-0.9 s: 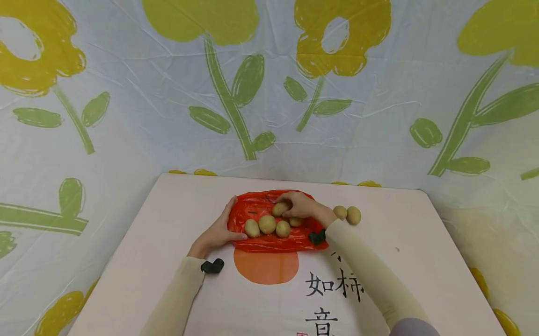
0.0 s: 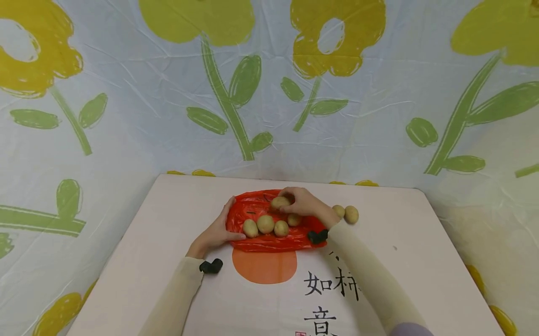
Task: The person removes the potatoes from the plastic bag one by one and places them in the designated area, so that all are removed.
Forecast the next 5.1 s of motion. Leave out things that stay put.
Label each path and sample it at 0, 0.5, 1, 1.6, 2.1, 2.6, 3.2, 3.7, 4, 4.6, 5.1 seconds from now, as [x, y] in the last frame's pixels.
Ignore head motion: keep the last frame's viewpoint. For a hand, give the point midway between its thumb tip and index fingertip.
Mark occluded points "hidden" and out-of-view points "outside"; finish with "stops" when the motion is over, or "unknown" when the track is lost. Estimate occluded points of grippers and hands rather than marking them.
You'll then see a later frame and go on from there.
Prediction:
small yellow potato: [280, 203] [299, 197] [324, 198] [347, 204] [364, 208] [369, 210] [368, 216] stops
right hand: [280, 204] [298, 198] [324, 200] [348, 204] [366, 208] [370, 210] [370, 216] [369, 213] [368, 213] [369, 213] [373, 204]

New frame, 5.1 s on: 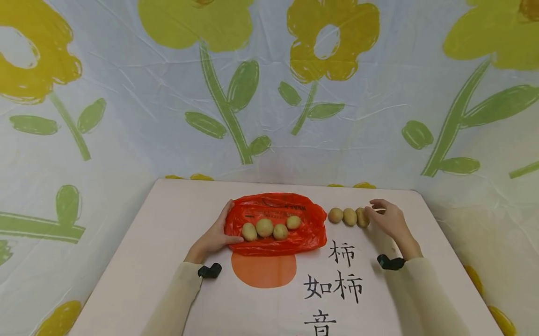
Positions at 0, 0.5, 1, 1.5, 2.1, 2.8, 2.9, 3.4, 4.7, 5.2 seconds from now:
small yellow potato: [293, 222] [293, 222] [293, 222] [293, 222] [293, 222] [293, 223] [293, 223] [283, 214] stops
right hand: [371, 205] [358, 193] [323, 185] [293, 183] [282, 202] [287, 223] [287, 224] [280, 215] stops

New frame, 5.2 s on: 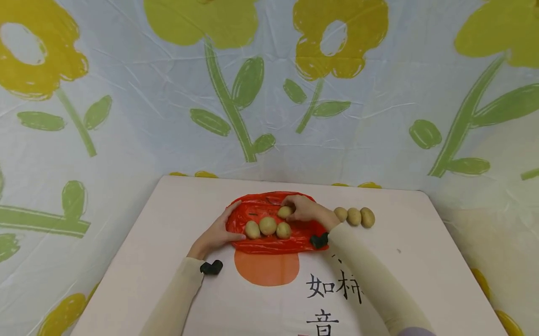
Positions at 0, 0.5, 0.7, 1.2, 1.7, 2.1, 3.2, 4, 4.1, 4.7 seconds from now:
small yellow potato: [285, 213] [285, 213] [285, 214] [285, 208] [291, 202] [297, 200] [327, 200] [367, 205] [371, 206] [382, 212]
right hand: [285, 214] [284, 215] [284, 216] [285, 209] [291, 203] [297, 202] [328, 202] [370, 206] [373, 206] [383, 212]

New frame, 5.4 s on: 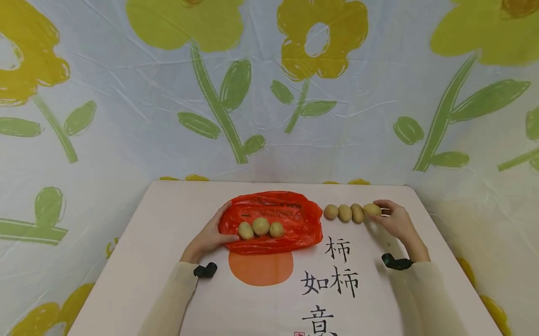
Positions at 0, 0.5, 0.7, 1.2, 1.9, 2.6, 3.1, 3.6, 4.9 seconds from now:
right hand: [375, 210] [375, 211] [375, 213] [374, 214] [375, 214] [374, 214] [375, 213] [375, 211] [309, 185]

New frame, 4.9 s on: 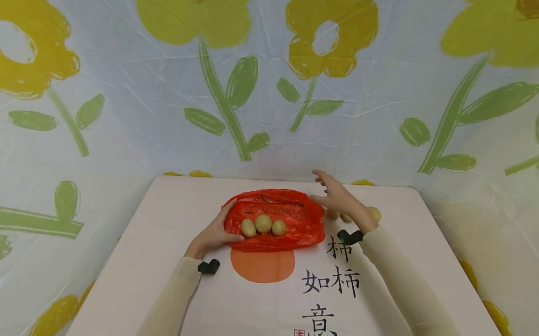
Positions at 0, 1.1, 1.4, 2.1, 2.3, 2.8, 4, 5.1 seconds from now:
small yellow potato: [279, 228] [279, 228] [279, 228] [278, 228] [278, 227] [279, 227] [280, 225] [292, 216]
right hand: [313, 184] [282, 215] [279, 220] [278, 228] [278, 227] [277, 228] [279, 225] [293, 217]

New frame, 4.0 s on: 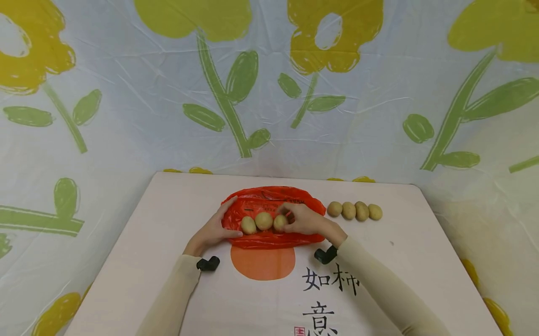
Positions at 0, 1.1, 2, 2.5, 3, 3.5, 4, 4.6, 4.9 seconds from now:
small yellow potato: [280, 223] [293, 213] [327, 216] [337, 217] [340, 221] stops
right hand: [280, 222] [294, 215] [327, 216] [339, 217] [341, 221] stops

